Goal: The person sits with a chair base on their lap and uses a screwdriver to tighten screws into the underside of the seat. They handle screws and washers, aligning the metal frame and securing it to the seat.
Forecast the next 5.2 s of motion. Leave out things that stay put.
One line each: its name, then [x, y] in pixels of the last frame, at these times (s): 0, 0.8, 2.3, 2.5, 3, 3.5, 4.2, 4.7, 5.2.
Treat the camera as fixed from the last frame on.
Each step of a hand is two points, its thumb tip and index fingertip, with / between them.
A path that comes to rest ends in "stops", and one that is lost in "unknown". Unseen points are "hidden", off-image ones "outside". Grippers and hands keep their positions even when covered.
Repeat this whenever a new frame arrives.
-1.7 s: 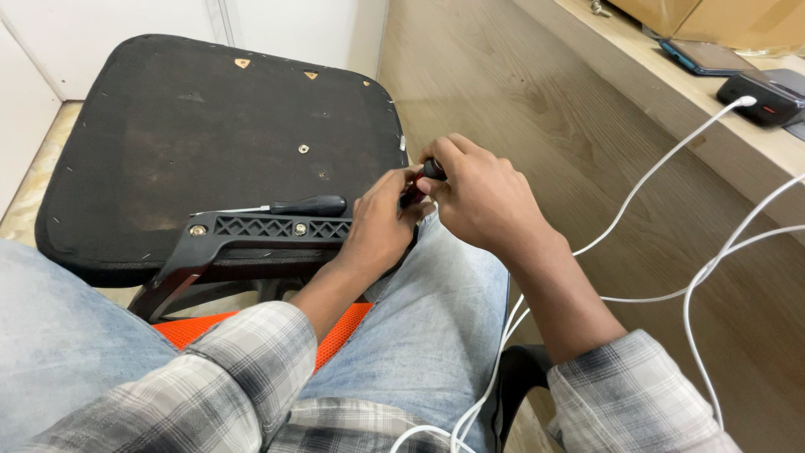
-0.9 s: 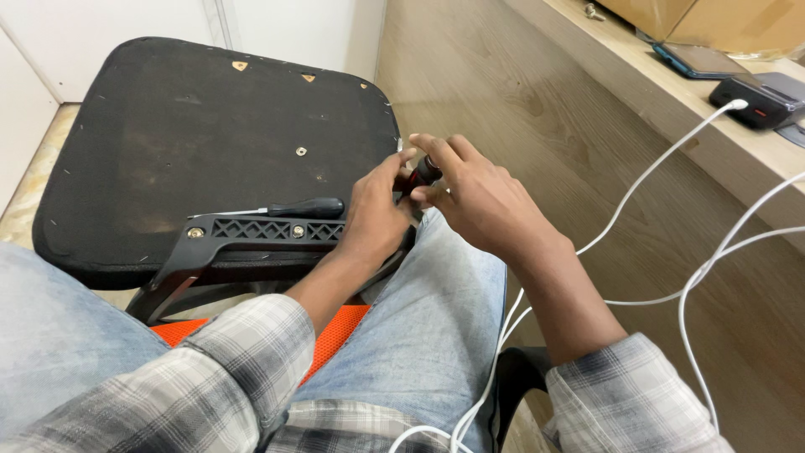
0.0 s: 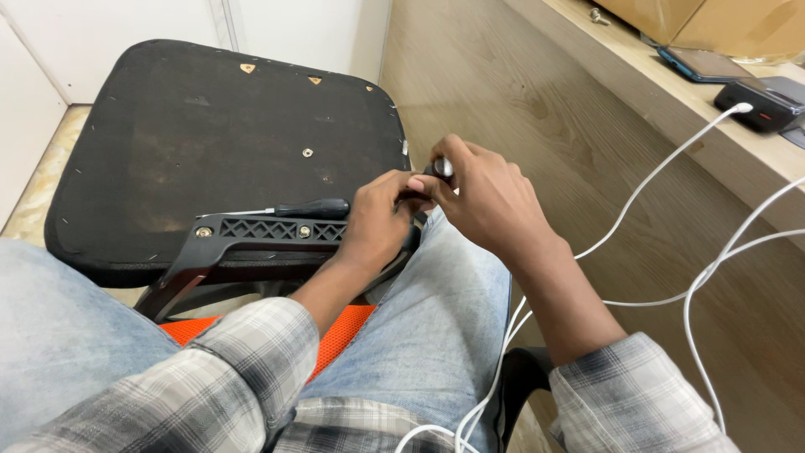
red and black screwdriver: [423, 184] [419, 184] [413, 184] [407, 181] [413, 186] [405, 182] [403, 187] [409, 191] [411, 194]
left hand: [418, 196]/[426, 179] [424, 209]/[419, 180] [411, 202]/[417, 184] [411, 202]/[416, 182] [416, 205]/[418, 190] [412, 201]/[409, 186] [404, 200]/[411, 186] [403, 210]/[413, 197] [408, 208]/[411, 187]
right hand: [421, 175]/[439, 161] [419, 180]/[449, 170] [406, 191]/[430, 173] [404, 185]/[422, 166] [405, 184]/[419, 176] [406, 180]/[412, 158] [402, 188]/[405, 170] [407, 190]/[431, 183] [402, 192]/[440, 185]

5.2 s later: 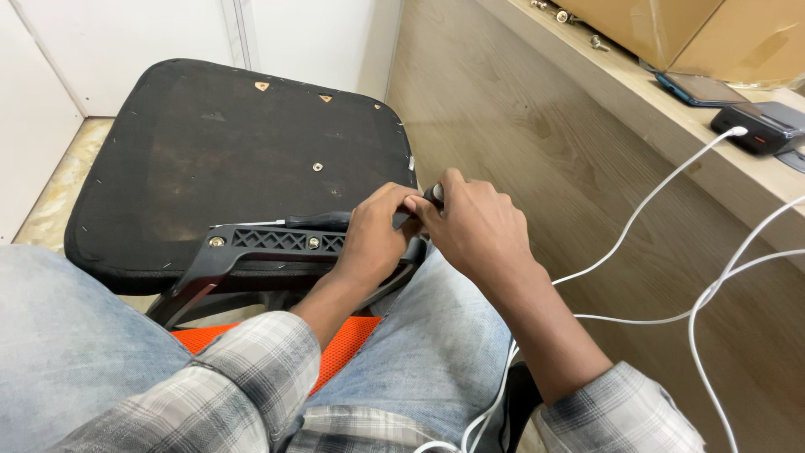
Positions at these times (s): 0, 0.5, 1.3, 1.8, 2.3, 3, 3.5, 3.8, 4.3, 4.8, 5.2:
right hand: [411, 204]/[447, 198] [417, 207]/[422, 189] [420, 201]/[433, 191] [418, 200]/[433, 193] [417, 204]/[417, 185] [416, 208]/[410, 177] [423, 204]/[432, 189] [421, 208]/[449, 200] [419, 211]/[419, 176] [420, 204]/[415, 181] [419, 215]/[411, 192]

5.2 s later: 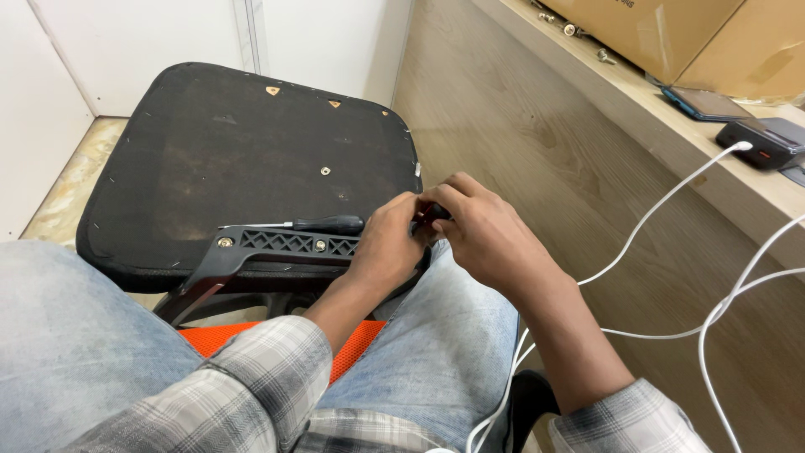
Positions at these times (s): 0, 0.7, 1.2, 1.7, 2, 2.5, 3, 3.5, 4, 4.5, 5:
left hand: [436, 224]/[426, 211] [435, 228]/[433, 210] [440, 229]/[429, 210] [425, 226]/[432, 205] [434, 230]/[433, 207] [436, 231]/[437, 211] [438, 233]/[444, 216] [440, 237]/[436, 219] [444, 234]/[438, 214] [441, 233]/[434, 215] [434, 239]/[434, 222]
right hand: [430, 220]/[423, 198] [435, 219]/[434, 203] [437, 220]/[435, 195] [431, 220]/[436, 191] [420, 227]/[445, 219] [428, 224]/[457, 216] [426, 212]/[466, 224] [446, 238]/[438, 213] [441, 234]/[442, 209] [437, 239]/[443, 211] [439, 236]/[434, 215]

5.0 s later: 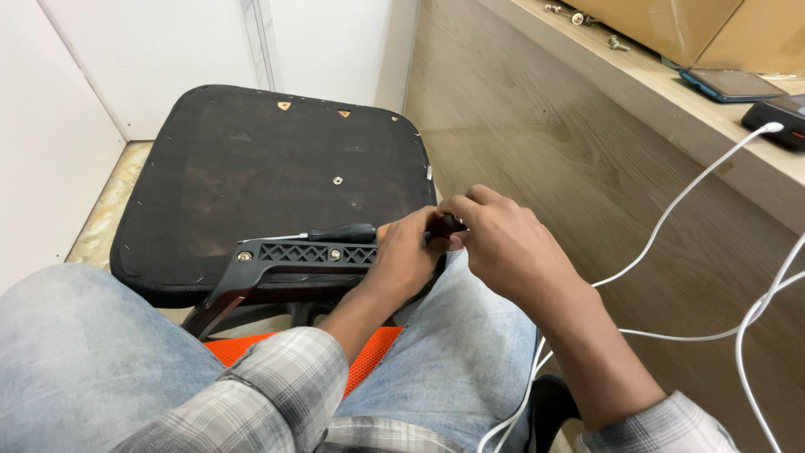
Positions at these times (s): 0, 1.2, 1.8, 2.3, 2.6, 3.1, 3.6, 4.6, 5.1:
red and black screwdriver: [441, 226] [442, 215] [438, 215] [437, 220] [440, 218] [439, 223] [451, 232] [439, 231] [418, 219]
left hand: [445, 234]/[444, 218] [448, 237]/[446, 217] [443, 232]/[441, 209] [442, 234]/[440, 210] [445, 234]/[445, 212] [447, 237]/[449, 213] [450, 239]/[451, 225] [442, 247]/[441, 223] [426, 232]/[429, 215]
right hand: [448, 232]/[441, 211] [433, 214]/[464, 217] [430, 224]/[457, 209] [430, 231]/[447, 209] [432, 211]/[472, 220] [431, 216]/[470, 223] [442, 228]/[474, 225] [426, 231]/[453, 224] [413, 214]/[423, 209]

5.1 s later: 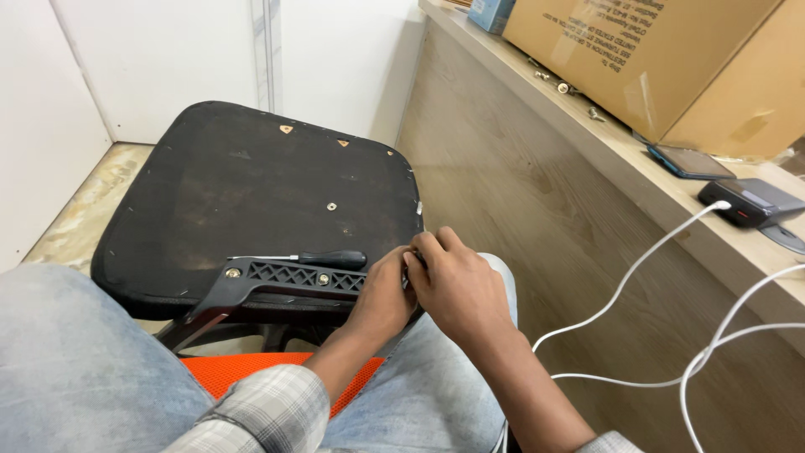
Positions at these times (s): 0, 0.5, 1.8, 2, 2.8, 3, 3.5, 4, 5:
red and black screwdriver: [413, 260] [429, 261] [440, 269] [447, 269] [468, 237] [403, 242] [362, 253] [356, 247] [334, 245]
left hand: [419, 273]/[422, 257] [427, 273]/[424, 260] [430, 265]/[443, 274] [430, 272]/[441, 279] [371, 318]/[371, 317] [323, 283]/[322, 270] [323, 279]/[326, 274] [330, 284]/[328, 279] [331, 282]/[325, 276]
right hand: [409, 256]/[419, 252] [421, 249]/[451, 262] [427, 272]/[446, 255] [437, 270]/[466, 272] [473, 220]/[491, 237] [410, 230]/[425, 230] [364, 241]/[383, 232] [353, 238]/[364, 211] [328, 233]/[319, 192]

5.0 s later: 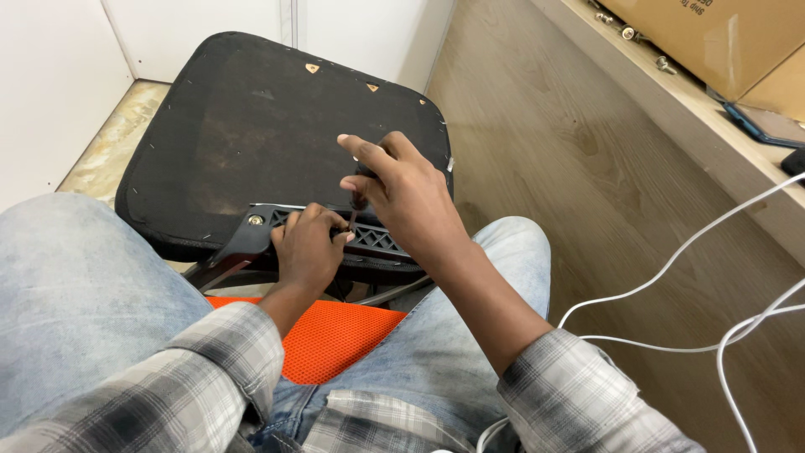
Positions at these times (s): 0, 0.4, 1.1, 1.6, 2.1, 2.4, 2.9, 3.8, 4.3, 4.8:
red and black screwdriver: [360, 196] [357, 195] [365, 184] [358, 189] [360, 182] [367, 179] [371, 177] [356, 180] stops
left hand: [352, 237]/[346, 230] [360, 231]/[353, 216] [371, 199]/[370, 175] [372, 202]/[365, 181] [371, 196]/[360, 166] [376, 196]/[364, 173] [374, 194]/[359, 165] [368, 197]/[355, 169] stops
right hand: [353, 183]/[346, 137] [341, 207]/[343, 150] [368, 190]/[357, 140] [372, 194]/[353, 155] [364, 183]/[358, 156] [373, 189]/[365, 151] [367, 185]/[364, 143] [358, 188]/[353, 150] [361, 188]/[351, 157] [356, 194]/[355, 152]

